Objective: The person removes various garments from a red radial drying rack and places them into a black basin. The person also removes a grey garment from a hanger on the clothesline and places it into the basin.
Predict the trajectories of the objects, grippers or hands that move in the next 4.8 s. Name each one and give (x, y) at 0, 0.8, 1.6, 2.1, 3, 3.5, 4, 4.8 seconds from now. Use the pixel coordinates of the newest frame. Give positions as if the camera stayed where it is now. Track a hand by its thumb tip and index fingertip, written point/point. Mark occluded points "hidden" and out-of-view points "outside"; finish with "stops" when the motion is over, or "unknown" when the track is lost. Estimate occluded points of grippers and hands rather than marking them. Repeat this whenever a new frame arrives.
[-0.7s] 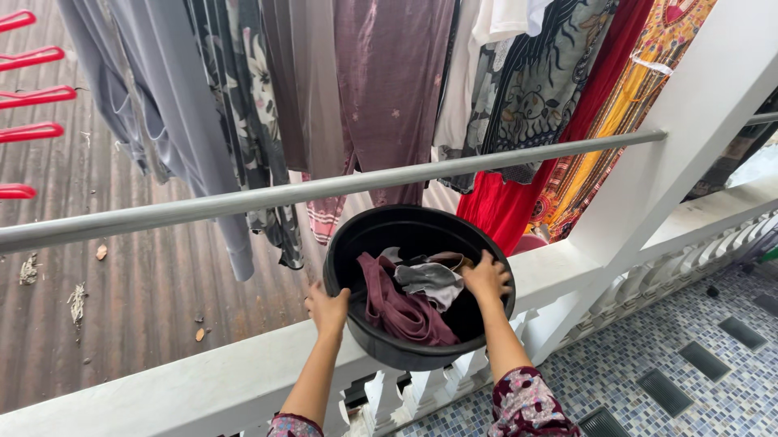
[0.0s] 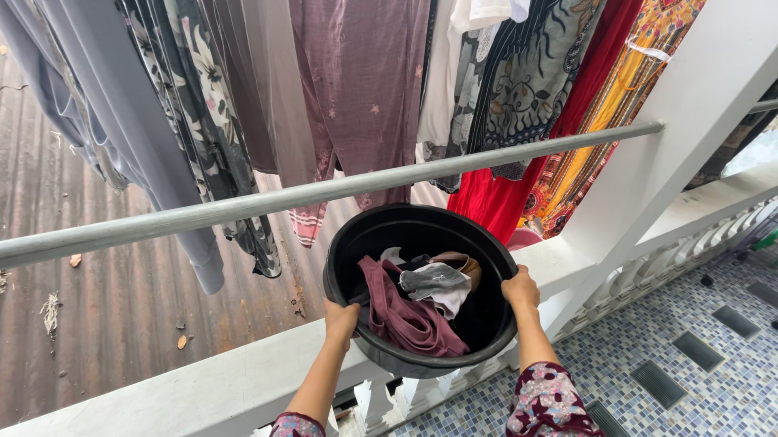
black plastic basin with clothes: (423, 289) (393, 325) stops
grey zip jacket on a wire hanger: (103, 109) (103, 109) (103, 109) outside outside outside (97, 32) (339, 85)
left hand: (357, 306)/(337, 297) (242, 231)/(219, 204) (129, 119)/(70, 89) (110, 62)/(38, 35) (98, 66)/outside (111, 85)/outside (144, 108)/(101, 85) (297, 100)/(292, 91)
right hand: (508, 280)/(520, 262) (284, 200)/(291, 178) outside outside outside outside outside (482, 77)/(470, 62)

